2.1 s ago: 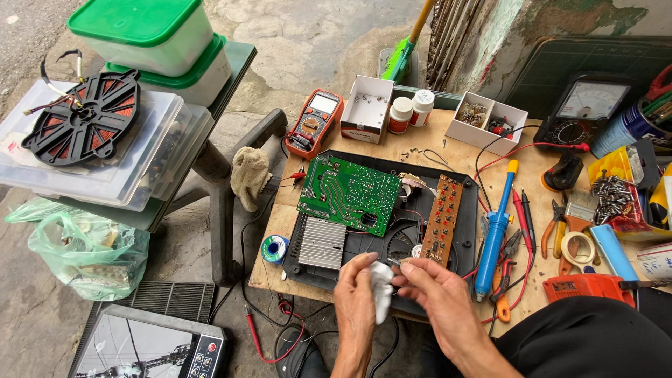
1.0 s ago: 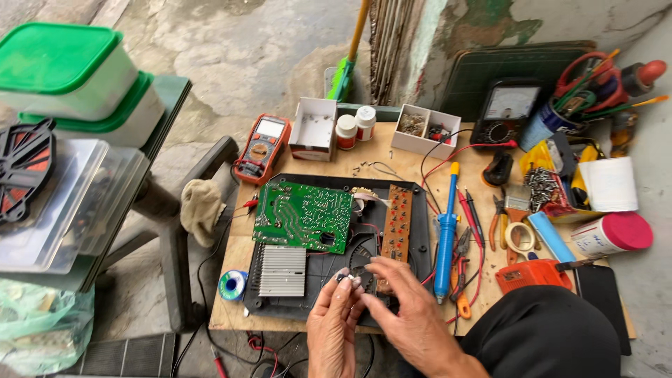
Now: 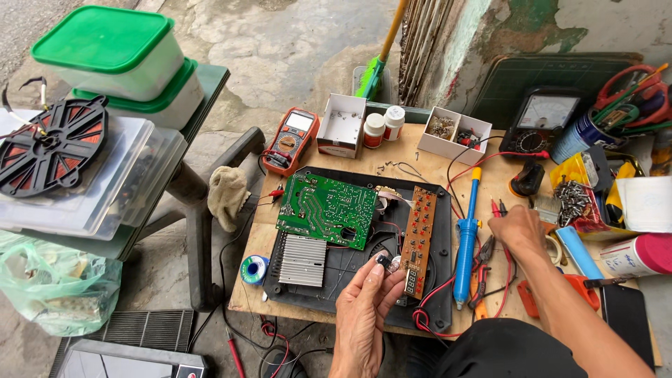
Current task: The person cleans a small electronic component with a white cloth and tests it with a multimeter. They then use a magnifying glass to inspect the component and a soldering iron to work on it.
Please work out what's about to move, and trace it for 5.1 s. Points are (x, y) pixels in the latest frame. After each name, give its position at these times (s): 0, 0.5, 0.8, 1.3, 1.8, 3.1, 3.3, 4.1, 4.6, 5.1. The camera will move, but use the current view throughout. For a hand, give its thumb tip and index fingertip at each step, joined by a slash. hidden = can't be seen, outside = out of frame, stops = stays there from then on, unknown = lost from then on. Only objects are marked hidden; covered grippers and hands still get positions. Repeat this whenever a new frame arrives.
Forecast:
small black electronic component: (383, 261) (383, 254) (338, 271) (325, 279) (330, 281) (337, 286) (342, 288) (349, 289) hidden hidden
white cloth: (394, 265) (394, 260) (366, 296) (363, 291) stops
red multimeter probe: (497, 213) (575, 157) (378, 277) (353, 309) (352, 303) (350, 309) (350, 313) (366, 338) (374, 349) (349, 340)
black multimeter probe: (504, 211) (591, 154) (401, 281) (378, 305) (378, 304) (371, 314) (367, 316) (368, 277) (376, 283) (387, 298)
left hand: (379, 268)/(383, 256) (385, 267)/(380, 249) (341, 284)/(335, 276) (324, 294)/(323, 282) (326, 294)/(328, 281) (334, 298)/(329, 286) (342, 302)/(330, 287) (357, 303)/(357, 291) (361, 303)/(363, 299) (281, 294)/(278, 285)
right hand: (497, 226)/(502, 233) (574, 166)/(565, 148) (396, 294)/(385, 289) (363, 314)/(359, 311) (364, 310)/(365, 309) (359, 321)/(361, 319) (355, 325)/(358, 337) (359, 285)/(362, 292) (364, 288)/(372, 298) (370, 294)/(373, 307)

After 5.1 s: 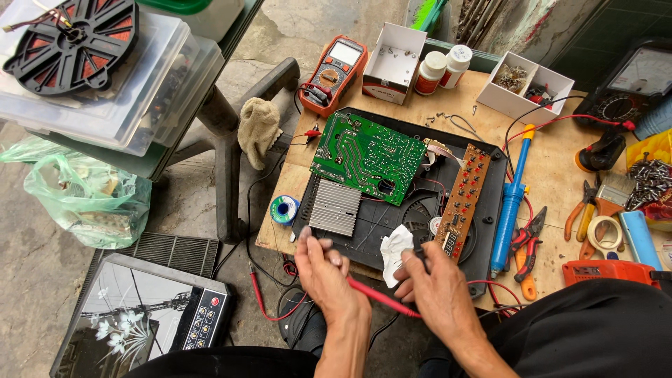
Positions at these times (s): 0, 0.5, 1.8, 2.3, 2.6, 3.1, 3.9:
red multimeter probe: (376, 295) (379, 272) (372, 271) (381, 273) hidden hidden (375, 281)
black multimeter probe: (423, 259) (432, 249) (432, 244) (440, 243) (437, 246) (430, 249) (420, 276)
left hand: (310, 241)/(308, 231) (346, 247)/(335, 244) (396, 256)/(401, 249) (390, 259)/(408, 251) (400, 265)/(404, 248) (397, 264)/(401, 251) (385, 261)/(388, 251)
right hand: (405, 253)/(406, 267) (416, 245)/(417, 248) (409, 243)/(413, 252) (417, 238)/(426, 252) (415, 240)/(436, 261) (407, 243)/(427, 263) (406, 272)/(394, 244)

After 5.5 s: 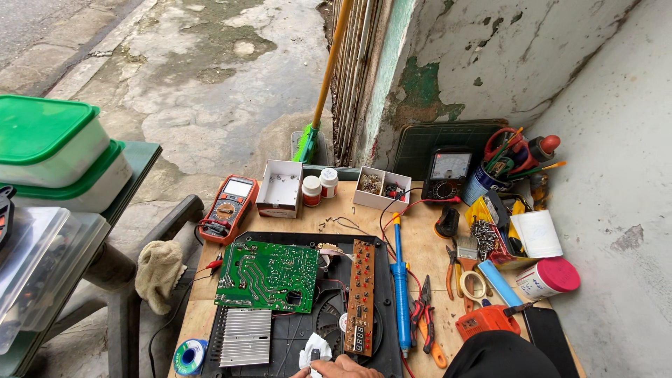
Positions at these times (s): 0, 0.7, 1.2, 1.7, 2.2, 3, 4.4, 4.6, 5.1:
small black electronic component: (315, 356) (304, 357) (306, 357) (306, 367) (308, 352) (315, 354) hidden hidden (317, 361)
black multimeter probe: hidden hidden hidden hidden (333, 375) (337, 376) hidden hidden (346, 352)
right hand: outside/(308, 359) outside/(305, 363) outside/(309, 360) outside/(307, 375) (325, 377)/(312, 362) (328, 374)/(312, 364) (329, 368)/(315, 355) (329, 367)/(315, 355) (330, 353)/(329, 363)

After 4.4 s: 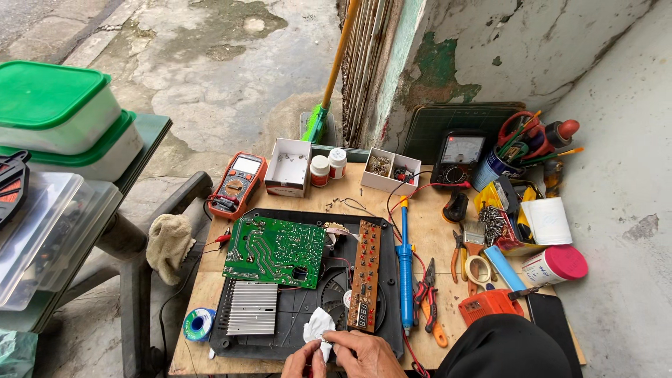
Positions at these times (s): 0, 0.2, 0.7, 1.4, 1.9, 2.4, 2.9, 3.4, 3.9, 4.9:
small black electronic component: hidden hidden (325, 336) (329, 337) (327, 340) (328, 343) (330, 343) (329, 345) (335, 348) (345, 350)
left hand: (319, 352)/(320, 341) (319, 351)/(320, 340) (309, 352)/(312, 338) (316, 355)/(317, 345) (320, 345)/(324, 340) (320, 343)/(327, 341) (322, 343)/(328, 349) (317, 343)/(328, 346) (329, 349)/(336, 355) (338, 350)/(341, 361)
right hand: (336, 344)/(322, 331) (336, 343)/(323, 331) (338, 329)/(337, 339) (336, 333)/(334, 332) (334, 339)/(332, 338) (335, 335)/(332, 338) (336, 339)/(337, 341) (339, 337)/(339, 341) (342, 335)/(345, 342) (345, 335)/(351, 347)

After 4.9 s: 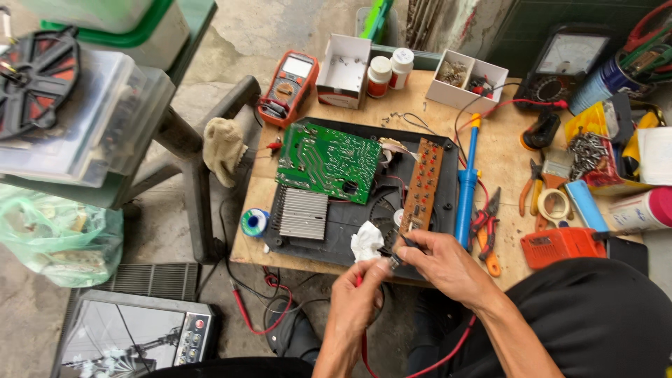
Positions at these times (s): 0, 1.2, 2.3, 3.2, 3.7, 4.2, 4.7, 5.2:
small black electronic component: (394, 262) (414, 272) (345, 229) (352, 231) (401, 217) (433, 231) (418, 230) (375, 248)
white cloth: (366, 243) (366, 243) (371, 246) (374, 243) (411, 236) (442, 254) (429, 255) (379, 262)
red multimeter probe: (359, 280) (375, 286) (513, 215) (506, 190) stops
black multimeter probe: (413, 244) (425, 254) hidden (509, 219) stops
cream magnifying glass: (554, 205) (554, 205) (554, 205) (554, 205) (554, 205) (546, 208) (488, 215) (404, 225)
left hand: (387, 261)/(389, 271) (417, 276)/(414, 275) (348, 241)/(346, 235) (358, 244)/(352, 238) (402, 228)/(398, 226) (435, 240)/(431, 241) (420, 242)/(419, 246) (374, 246)/(378, 248)
right hand: (396, 249)/(402, 261) (416, 258)/(420, 267) (492, 212)/(537, 169) (374, 245)/(367, 229) outside (563, 244)/(558, 231) (631, 251)/(617, 245) (406, 256)/(390, 258)

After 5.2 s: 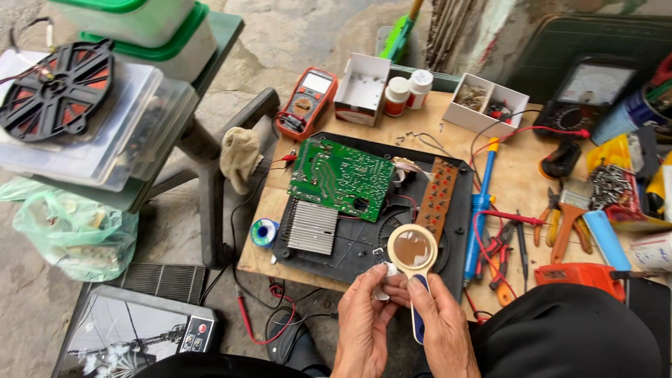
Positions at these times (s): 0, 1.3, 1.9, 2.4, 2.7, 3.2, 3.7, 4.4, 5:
cream magnifying glass: (413, 248) (367, 274) (369, 274) stops
left hand: (381, 267)/(385, 269) (365, 265)/(375, 268) (366, 265)/(373, 271) (365, 264)/(371, 274) (364, 263)/(371, 275) (364, 263)/(371, 276) (364, 262)/(371, 275) (365, 263)/(371, 277) (364, 263)/(372, 281)
right hand: (413, 280)/(397, 280) (379, 302)/(366, 288) (382, 305)/(369, 290) (382, 303)/(366, 289) (383, 302)/(367, 286) (383, 302)/(368, 287) (383, 302)/(369, 286) (384, 302)/(369, 284) (385, 302)/(370, 291)

